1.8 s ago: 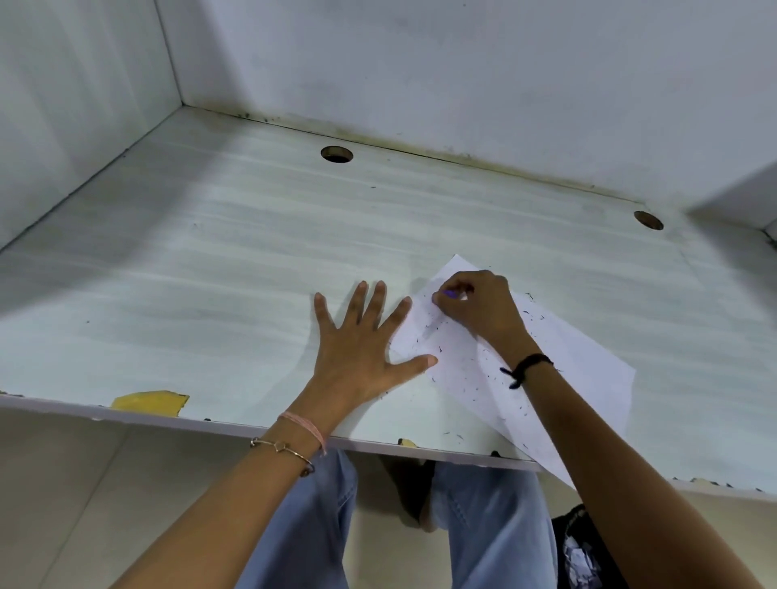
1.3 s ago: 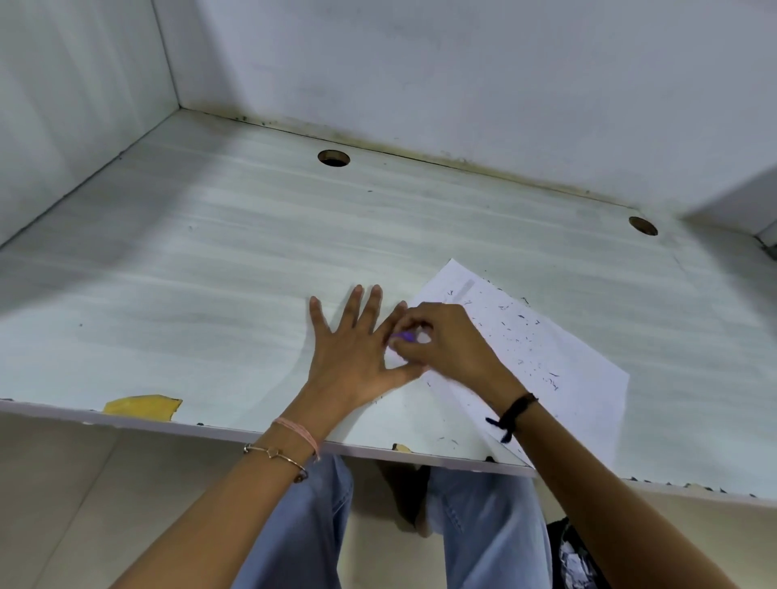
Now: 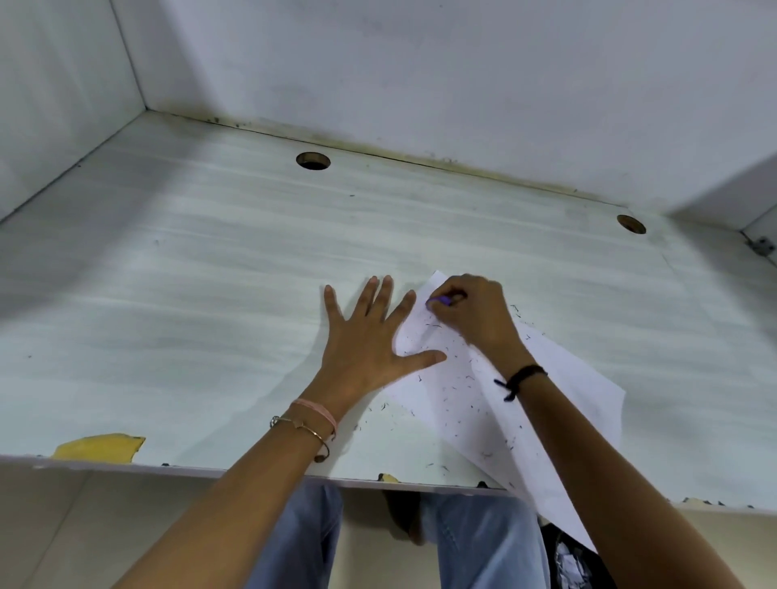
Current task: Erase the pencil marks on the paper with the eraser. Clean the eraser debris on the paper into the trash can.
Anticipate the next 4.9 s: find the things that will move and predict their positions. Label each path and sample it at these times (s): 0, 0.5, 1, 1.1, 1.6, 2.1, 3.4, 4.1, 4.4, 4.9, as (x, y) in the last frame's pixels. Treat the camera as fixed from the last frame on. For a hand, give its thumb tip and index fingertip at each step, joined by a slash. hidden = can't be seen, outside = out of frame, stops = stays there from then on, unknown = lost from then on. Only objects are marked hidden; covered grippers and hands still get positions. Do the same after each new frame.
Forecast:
purple eraser: (444, 299) (432, 305) (442, 299) (470, 281) (468, 276) (436, 300) (565, 306) (569, 300) stops
white sheet of paper: (492, 395) (492, 395) (492, 395) (492, 395) (492, 395) (492, 395) (492, 395) (492, 395) (500, 377) (498, 365)
left hand: (441, 352)/(412, 284) (440, 351)/(412, 284) (440, 350)/(412, 284) (442, 351)/(412, 284) (441, 351)/(412, 283) (441, 350)/(412, 283) (398, 318)/(397, 296) (424, 335)/(411, 292) (413, 327)/(404, 292) (409, 330)/(393, 301)
right hand: (435, 305)/(432, 303) (427, 312)/(424, 311) (434, 305)/(432, 304) (462, 284)/(460, 283) (457, 282)/(455, 282) (429, 305)/(429, 304) (560, 299)/(557, 316) (579, 315)/(589, 308) (571, 375)/(610, 384) (564, 376)/(593, 395)

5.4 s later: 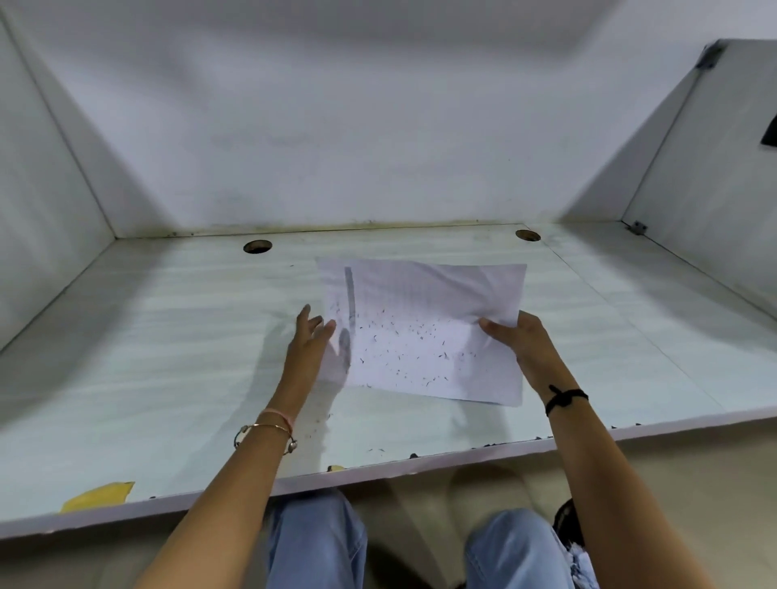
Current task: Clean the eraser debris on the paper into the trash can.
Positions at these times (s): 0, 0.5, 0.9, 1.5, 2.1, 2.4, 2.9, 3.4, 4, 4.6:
white sheet of paper: (420, 328) (412, 270) (403, 281) (330, 278) (180, 359) (122, 385) (154, 387) stops
black-lined trash can: (571, 534) (571, 534) (571, 534) (571, 534) (571, 534) (571, 534) (571, 534) (571, 534) (571, 534) (643, 552)
left hand: (333, 322)/(316, 305) (319, 274)/(323, 282) (310, 286)/(311, 293) (295, 306)/(281, 289) (111, 353)/(78, 323) (166, 391)/(179, 367) (224, 364)/(240, 346) (470, 358)/(489, 359) (648, 533)/(669, 541) (591, 568)/(597, 568)
right hand: (482, 321)/(477, 315) (477, 279)/(473, 279) (456, 299)/(455, 296) (379, 302)/(379, 292) (239, 351)/(231, 335) (202, 380)/(201, 366) (264, 355)/(259, 351) (513, 362)/(502, 365) (687, 586)/(686, 587) outside

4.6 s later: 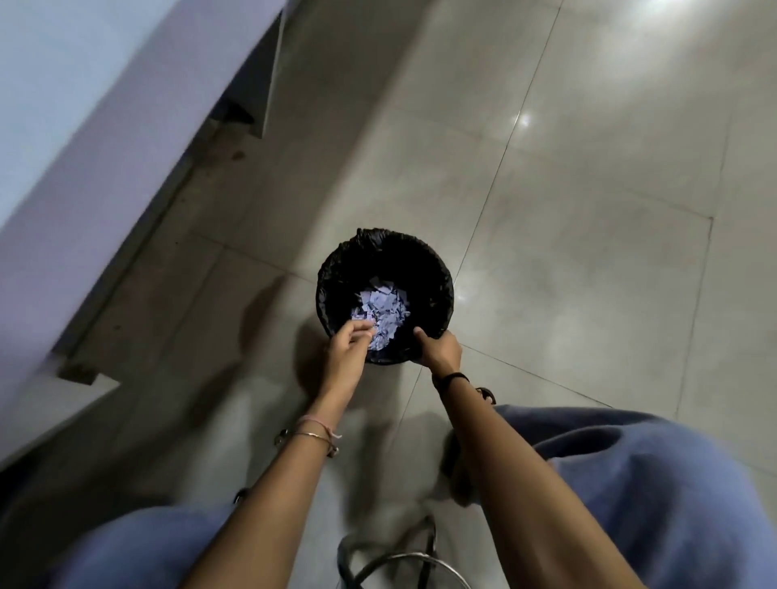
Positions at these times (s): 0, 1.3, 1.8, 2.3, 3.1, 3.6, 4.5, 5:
black-lined trash can: (385, 296) outside outside outside outside outside outside outside
right hand: (415, 333)/(421, 340) outside outside outside outside outside outside outside

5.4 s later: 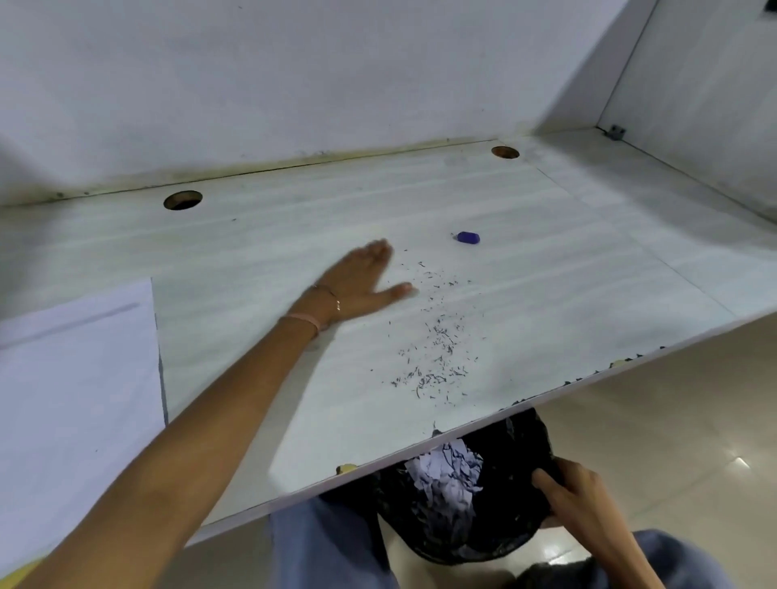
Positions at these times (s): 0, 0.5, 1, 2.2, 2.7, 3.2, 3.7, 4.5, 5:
black-lined trash can: (464, 488) (474, 487) (493, 484) (511, 480) (507, 478) (514, 471) (514, 475) (481, 493) (491, 503)
left hand: (410, 286)/(383, 243) (441, 277)/(422, 239) (478, 251)/(461, 225) (464, 263)/(457, 245) (425, 230)/(428, 215) (457, 269)/(465, 241) (428, 271)/(438, 240) unknown
right hand: (537, 481)/(544, 501) (554, 480)/(561, 499) (575, 486)/(577, 506) (595, 495)/(601, 512) (594, 494)/(597, 515) (597, 484)/(598, 503) (601, 488)/(603, 507) (563, 499)/(569, 520) (565, 509)/(573, 534)

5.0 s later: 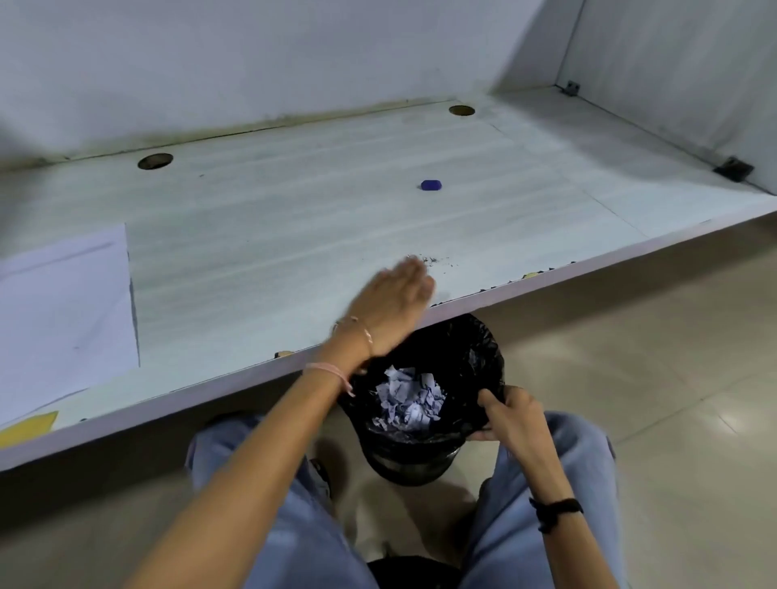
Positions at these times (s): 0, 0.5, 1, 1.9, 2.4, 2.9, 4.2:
black-lined trash can: (420, 396) (431, 390) (430, 387) (443, 382) (445, 381) (456, 375) (458, 373)
left hand: (421, 289)/(420, 263) (434, 258)/(388, 244) (394, 264)/(358, 243) (426, 272)/(423, 279) (416, 251)/(418, 233) (462, 251)/(466, 225) (454, 282)/(456, 238)
right hand: (481, 396)/(487, 414) (490, 393)/(498, 409) (495, 389)/(503, 407) (512, 390)/(518, 406) (519, 387)/(529, 402) (531, 386)/(541, 400) (532, 377)/(542, 392)

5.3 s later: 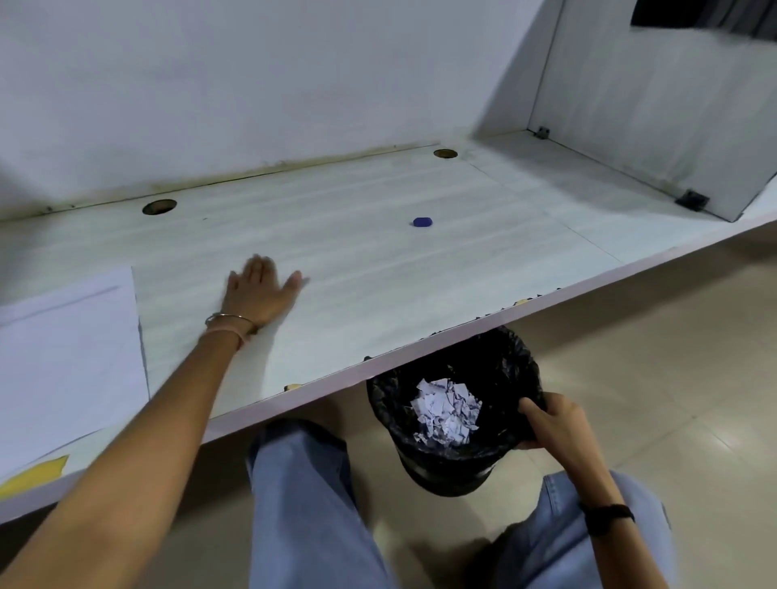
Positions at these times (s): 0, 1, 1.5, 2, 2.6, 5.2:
black-lined trash can: (453, 408) (461, 397) (472, 393) (490, 405) (521, 424) (571, 405)
left hand: (298, 274)/(261, 260) (438, 267)/(413, 238) (446, 276)/(425, 259) (572, 366)/(564, 325) (543, 376)/(548, 380) unknown
right hand: (521, 406)/(530, 421) (530, 396)/(533, 409) (543, 399)/(547, 414) (565, 417)/(562, 429) (571, 454)/(569, 452) (375, 234)/(367, 233)

